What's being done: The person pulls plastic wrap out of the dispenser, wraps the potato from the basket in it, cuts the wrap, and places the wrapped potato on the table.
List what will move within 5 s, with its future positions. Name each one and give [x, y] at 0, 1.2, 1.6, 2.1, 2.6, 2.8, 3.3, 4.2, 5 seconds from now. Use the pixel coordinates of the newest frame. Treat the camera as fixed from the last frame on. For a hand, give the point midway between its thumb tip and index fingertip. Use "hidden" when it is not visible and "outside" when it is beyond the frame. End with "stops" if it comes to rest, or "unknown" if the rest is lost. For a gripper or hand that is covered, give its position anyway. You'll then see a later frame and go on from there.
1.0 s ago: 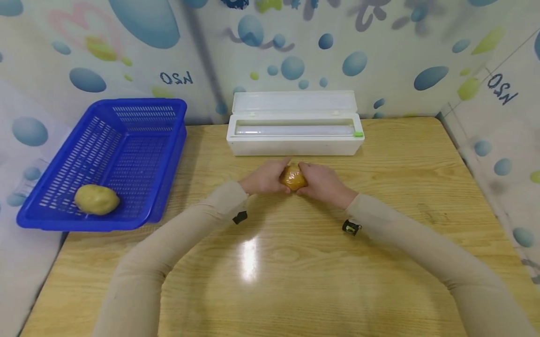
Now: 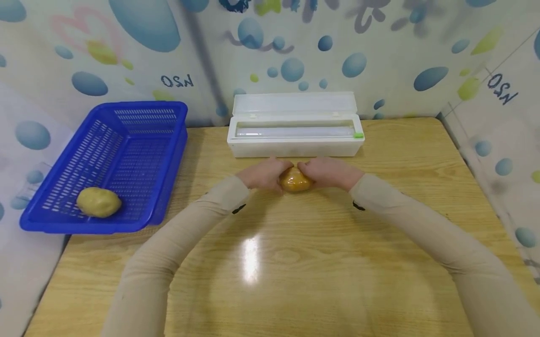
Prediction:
plastic-wrapped orange-brown potato: [296, 180] [297, 179] [297, 179] [298, 180] [298, 180] [298, 181] [295, 179] [371, 165] [395, 153]
left hand: [285, 181] [288, 181] [288, 181] [287, 182] [287, 182] [288, 182] [288, 179] [264, 172] [249, 159]
right hand: [301, 178] [300, 175] [301, 174] [301, 174] [303, 175] [303, 177] [292, 177] [368, 170] [393, 158]

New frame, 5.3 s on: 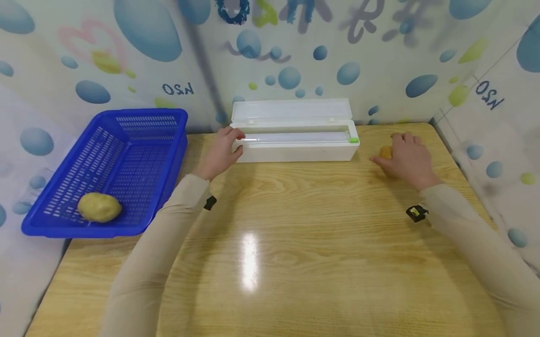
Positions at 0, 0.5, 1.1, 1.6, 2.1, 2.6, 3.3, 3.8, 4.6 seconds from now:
plastic-wrapped orange-brown potato: [387, 154] hidden hidden hidden hidden hidden [395, 164] stops
clear plastic wrap sheet: hidden [293, 141] [295, 140] [293, 137] [292, 132] [293, 126] [293, 116] [292, 102] [295, 70]
left hand: [239, 143] [241, 145] [242, 138] [241, 130] [239, 124] [235, 111] [231, 88] [226, 61] [214, 8]
right hand: [378, 150] [341, 140] [342, 135] [337, 133] [341, 122] [344, 109] [347, 89] [353, 64] [370, 12]

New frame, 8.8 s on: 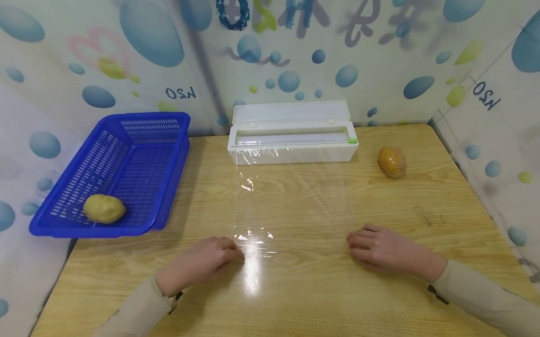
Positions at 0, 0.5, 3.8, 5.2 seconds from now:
pale yellow potato: [105, 208] [105, 208] [123, 188] [199, 157]
left hand: [231, 261] [226, 253] [125, 183] [203, 162]
right hand: [350, 256] [349, 251] [342, 236] [342, 239]

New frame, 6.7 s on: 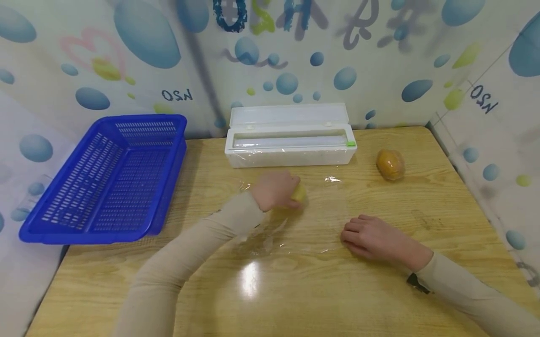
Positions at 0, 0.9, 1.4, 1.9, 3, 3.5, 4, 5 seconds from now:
pale yellow potato: [294, 194] [300, 206] [301, 208] [300, 207] [293, 205] stops
left hand: [292, 200] [301, 208] [302, 211] [301, 209] [258, 247] [244, 235] [238, 243] [230, 245]
right hand: [341, 244] [340, 243] [340, 243] [337, 243] [345, 229] [349, 229] [349, 231] [351, 233]

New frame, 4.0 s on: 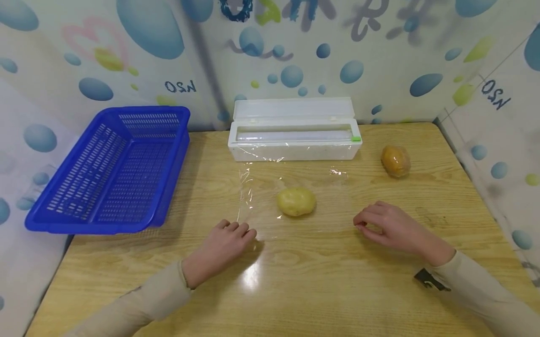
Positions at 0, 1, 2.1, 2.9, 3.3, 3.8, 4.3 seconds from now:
clear plastic wrap sheet: [296, 191] [296, 190] [295, 181] stops
left hand: [240, 238] [232, 239] [235, 195] [239, 200] [243, 203] [240, 202] [244, 206]
right hand: [353, 228] [354, 230] [344, 189] [339, 194] [337, 196] [331, 195] [328, 198]

